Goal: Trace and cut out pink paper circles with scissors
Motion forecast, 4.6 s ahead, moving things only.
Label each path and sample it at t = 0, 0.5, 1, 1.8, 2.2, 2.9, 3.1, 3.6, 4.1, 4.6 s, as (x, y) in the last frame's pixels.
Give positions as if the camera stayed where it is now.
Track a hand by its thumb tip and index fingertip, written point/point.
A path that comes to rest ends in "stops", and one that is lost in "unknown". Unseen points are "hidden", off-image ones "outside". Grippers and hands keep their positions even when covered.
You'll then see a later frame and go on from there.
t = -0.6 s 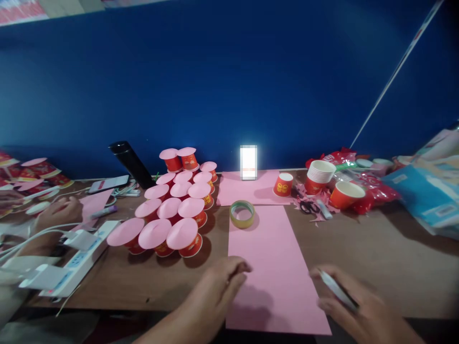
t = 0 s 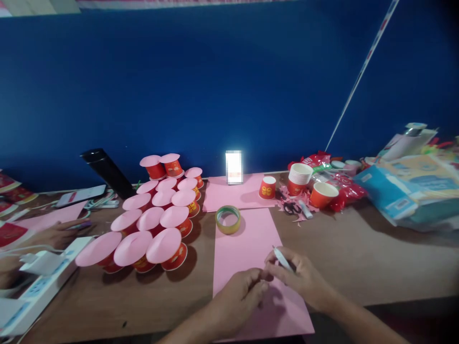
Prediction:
white marker pen: (283, 261) (303, 220) (289, 217) (263, 210) (222, 188) (184, 217) (184, 218) (185, 221) (187, 219) (189, 214)
left hand: (265, 284)/(271, 292) (243, 281)/(249, 276) (227, 246)/(229, 234) (229, 228)/(232, 230) stops
right hand: (273, 262)/(271, 266) (302, 220)/(302, 217) unknown

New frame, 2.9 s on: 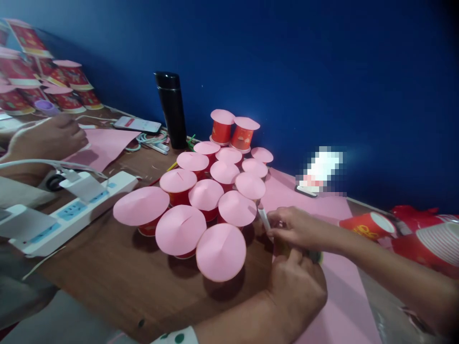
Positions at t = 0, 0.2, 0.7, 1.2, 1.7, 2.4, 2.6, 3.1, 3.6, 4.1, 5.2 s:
yellow-green tape roll: (301, 252) (301, 252) (302, 253) (301, 252) (301, 249) (301, 246) (301, 244) (305, 245) (306, 246) (310, 247) (312, 249)
white marker pen: (266, 224) (265, 225) (264, 230) (263, 226) (267, 221) (285, 207) (294, 207) (314, 213) (337, 229) (360, 263) (388, 316)
left hand: (309, 271)/(308, 272) (309, 271)/(308, 271) (309, 273)/(308, 272) (308, 268)/(309, 274) (308, 270)/(308, 270) (310, 268)/(308, 269) (312, 271)/(309, 268) (310, 262)/(312, 272) (306, 263)/(312, 268) (312, 265)/(313, 268) (317, 269)/(311, 271)
right hand: (272, 233)/(269, 237) (273, 235)/(265, 239) (274, 240)/(267, 244) (273, 236)/(267, 242) (273, 229)/(268, 233) (286, 214)/(283, 219) (293, 214)/(289, 216) (307, 219)/(301, 221) (328, 233)/(320, 233) (352, 263)/(340, 259) (380, 314)/(364, 303)

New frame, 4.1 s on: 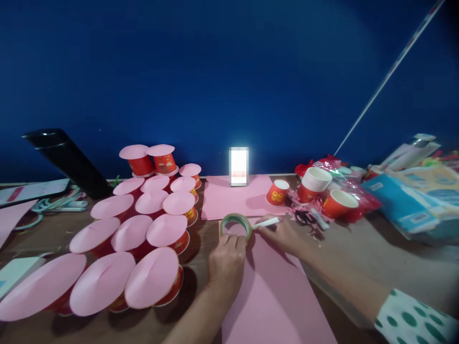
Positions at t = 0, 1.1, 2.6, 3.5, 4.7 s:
yellow-green tape roll: (236, 229) (237, 230) (243, 242) stops
white marker pen: (266, 223) (278, 249) (222, 258) (225, 263) (265, 270)
right hand: (260, 226)/(257, 226) (272, 251)/(267, 249) (226, 267)/(223, 265) (230, 272)/(227, 266) (270, 272)/(257, 260)

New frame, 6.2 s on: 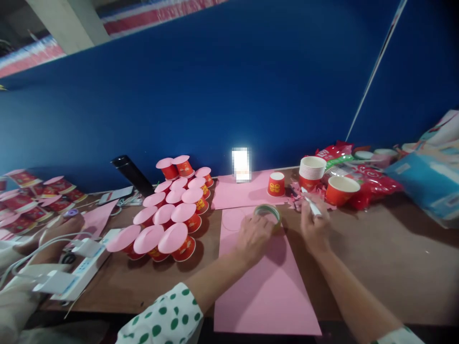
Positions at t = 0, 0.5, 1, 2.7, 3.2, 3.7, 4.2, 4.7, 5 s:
yellow-green tape roll: (267, 217) (265, 224) (263, 221) hidden (269, 226) (259, 218) stops
white marker pen: (313, 205) (278, 216) (270, 211) hidden (287, 209) (273, 209) stops
left hand: (269, 229)/(273, 228) (274, 274)/(274, 262) (282, 279)/(272, 264) unknown
right hand: (305, 203)/(302, 195) (275, 221)/(271, 208) (264, 233)/(264, 205) unknown

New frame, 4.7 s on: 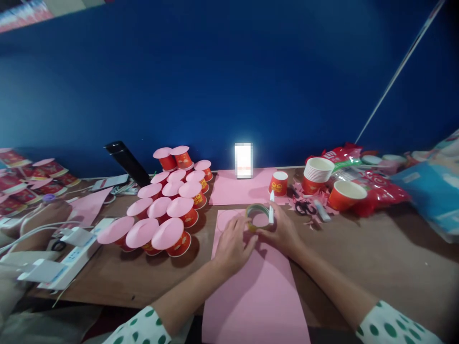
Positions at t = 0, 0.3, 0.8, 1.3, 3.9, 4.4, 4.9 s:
left hand: (256, 237)/(255, 224) (258, 234)/(256, 222) (254, 258)/(256, 246) (254, 257)/(255, 245) unknown

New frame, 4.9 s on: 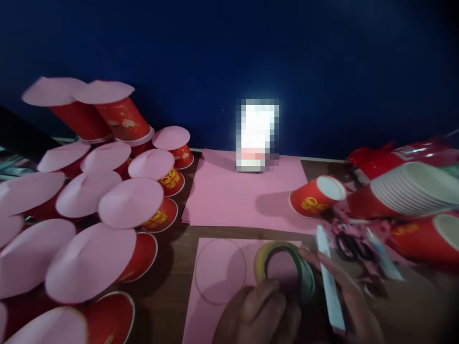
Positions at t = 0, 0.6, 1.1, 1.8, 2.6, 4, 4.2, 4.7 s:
yellow-green tape roll: (284, 273) (290, 286) (296, 296) (281, 288) (277, 289) (285, 287) (283, 285) (287, 282)
white marker pen: (329, 281) (341, 293) (345, 301) (235, 304) (227, 282) (258, 227) (272, 225) (315, 235)
right hand: (318, 320)/(317, 257) (322, 322)/(326, 266) (328, 335)/(329, 270) (236, 324)/(242, 298) (226, 294)/(234, 283) (255, 225)/(265, 228) (268, 223)/(275, 226) (313, 235)/(314, 243)

